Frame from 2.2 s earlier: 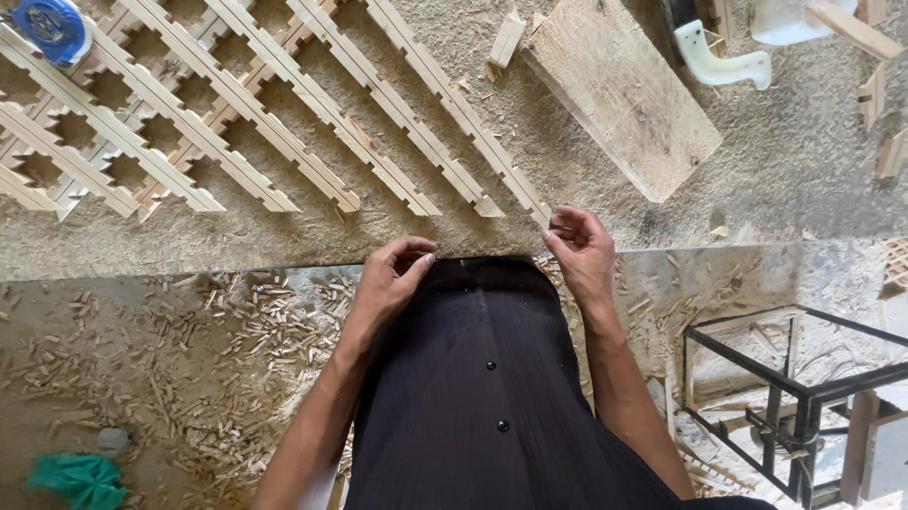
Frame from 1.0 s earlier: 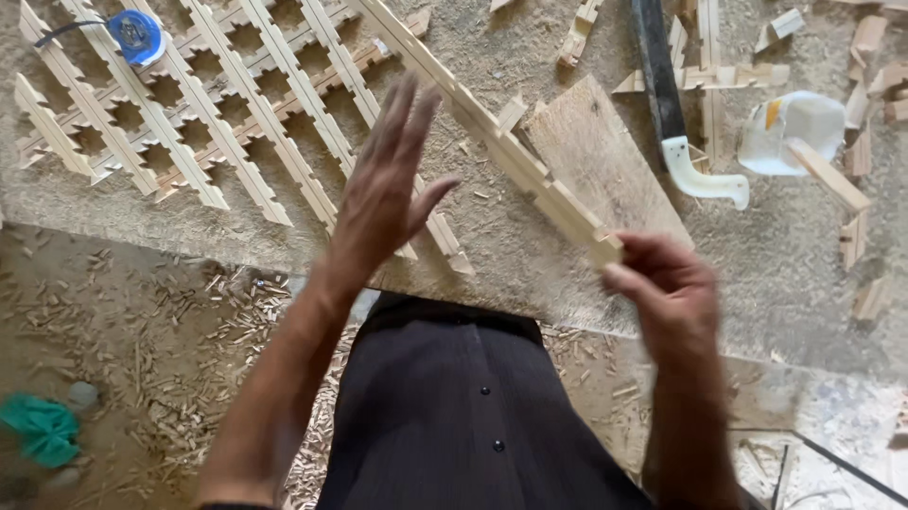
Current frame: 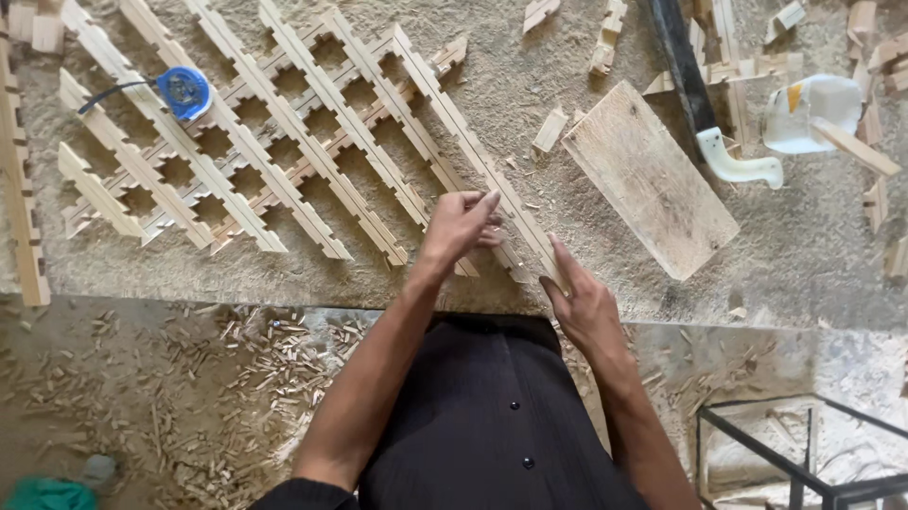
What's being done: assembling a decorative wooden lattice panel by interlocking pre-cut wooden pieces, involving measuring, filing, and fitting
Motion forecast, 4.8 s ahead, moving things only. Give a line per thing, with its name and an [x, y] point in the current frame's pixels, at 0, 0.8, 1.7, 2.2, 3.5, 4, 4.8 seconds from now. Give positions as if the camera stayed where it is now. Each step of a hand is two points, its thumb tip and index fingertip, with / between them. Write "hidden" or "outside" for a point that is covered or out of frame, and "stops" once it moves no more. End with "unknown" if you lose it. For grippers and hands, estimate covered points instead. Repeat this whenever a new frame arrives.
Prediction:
long notched wooden strip: [480, 159] [503, 158] [487, 142] [487, 135] [473, 130] [486, 151] [486, 151]
left hand: [495, 193]/[497, 204] [443, 260]/[450, 260] [478, 118]/[457, 72] [412, 78]/[430, 45] [407, 84]/[424, 61] [444, 109]/[417, 45] [414, 169]/[373, 122]
right hand: [540, 282]/[551, 238] [618, 286]/[615, 255] [535, 220]/[535, 197] [534, 226]/[534, 198] [492, 161]/[471, 131] [551, 141]/[561, 89] [644, 205]/[689, 150]

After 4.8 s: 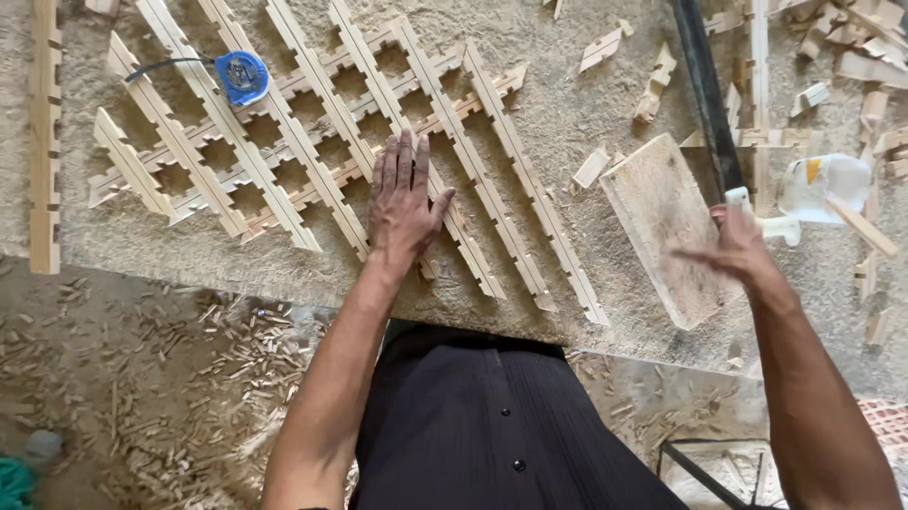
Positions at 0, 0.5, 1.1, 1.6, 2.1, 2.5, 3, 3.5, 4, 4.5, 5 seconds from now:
rectangular wooden block: [667, 229] [674, 238] [546, 115] [557, 68] [531, 89] [498, 84] [534, 81] [569, 74] [608, 155] [696, 198] [696, 198]
blue tape measure: [243, 76] [243, 76] [243, 76] [243, 76] [243, 76] [243, 76] [243, 76] [243, 76] [243, 76] [243, 76] [340, 142]
left hand: [454, 189]/[421, 138] [454, 192]/[420, 142] [458, 192]/[422, 141] [457, 190]/[420, 140] [453, 187]/[420, 137] [454, 181]/[424, 130] [454, 189]/[419, 137] [453, 190]/[420, 137] [450, 190]/[418, 138] [392, 162]/[369, 111] [352, 164]/[352, 141]
right hand: [666, 254]/[712, 208] [669, 262]/[709, 221] [537, 118]/[571, 24] [542, 79]/outside [522, 88]/[537, 9] [506, 83]/[511, 3] [528, 73]/outside [554, 88]/outside [598, 163]/[626, 96] [675, 248]/[715, 208] [550, 326]/[576, 274]

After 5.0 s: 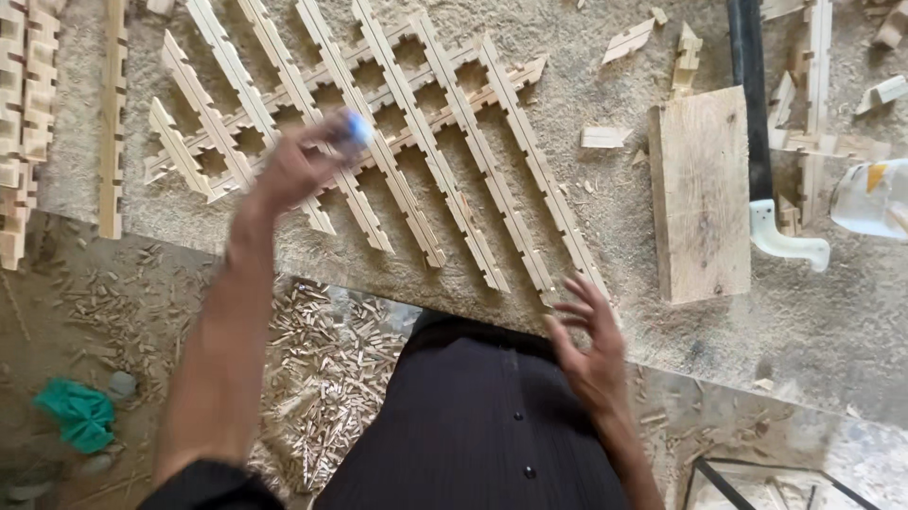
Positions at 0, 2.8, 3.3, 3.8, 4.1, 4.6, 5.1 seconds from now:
blue tape measure: [350, 132] [666, 343] [665, 342] [654, 342] [536, 329] [571, 225] outside
right hand: [547, 322]/[578, 273] [660, 354]/[661, 335] [661, 352]/[664, 332] [652, 352]/[659, 332] [532, 346]/[546, 316] [597, 241]/[594, 225] [548, 283]/[550, 259]

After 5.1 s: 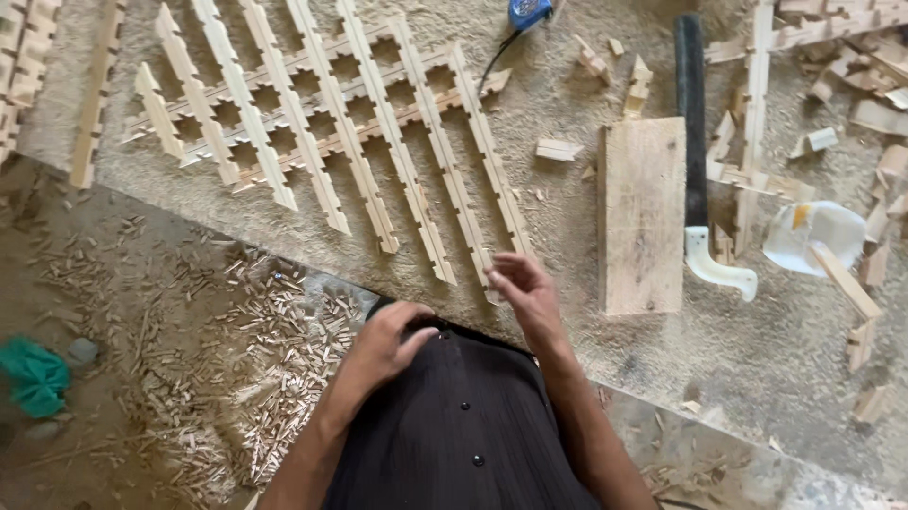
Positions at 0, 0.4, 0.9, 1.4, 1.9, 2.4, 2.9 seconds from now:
long notched wooden strip: [497, 173] [497, 173] [497, 173] [507, 185] [508, 132] [513, 68] [515, 41]
wooden lattice panel: [324, 130] [324, 130] [321, 112] [331, 120] [304, 53] outside outside
left hand: [432, 334]/[433, 315] [315, 182]/[317, 157] [265, 125]/[284, 48] [288, 101]/[306, 57] [236, 43]/outside outside outside
right hand: [488, 276]/[494, 254] [409, 229]/[414, 197] [360, 129]/[377, 71] [364, 120]/[394, 64] [361, 78]/[379, 14] outside [307, 25]/[301, 7]

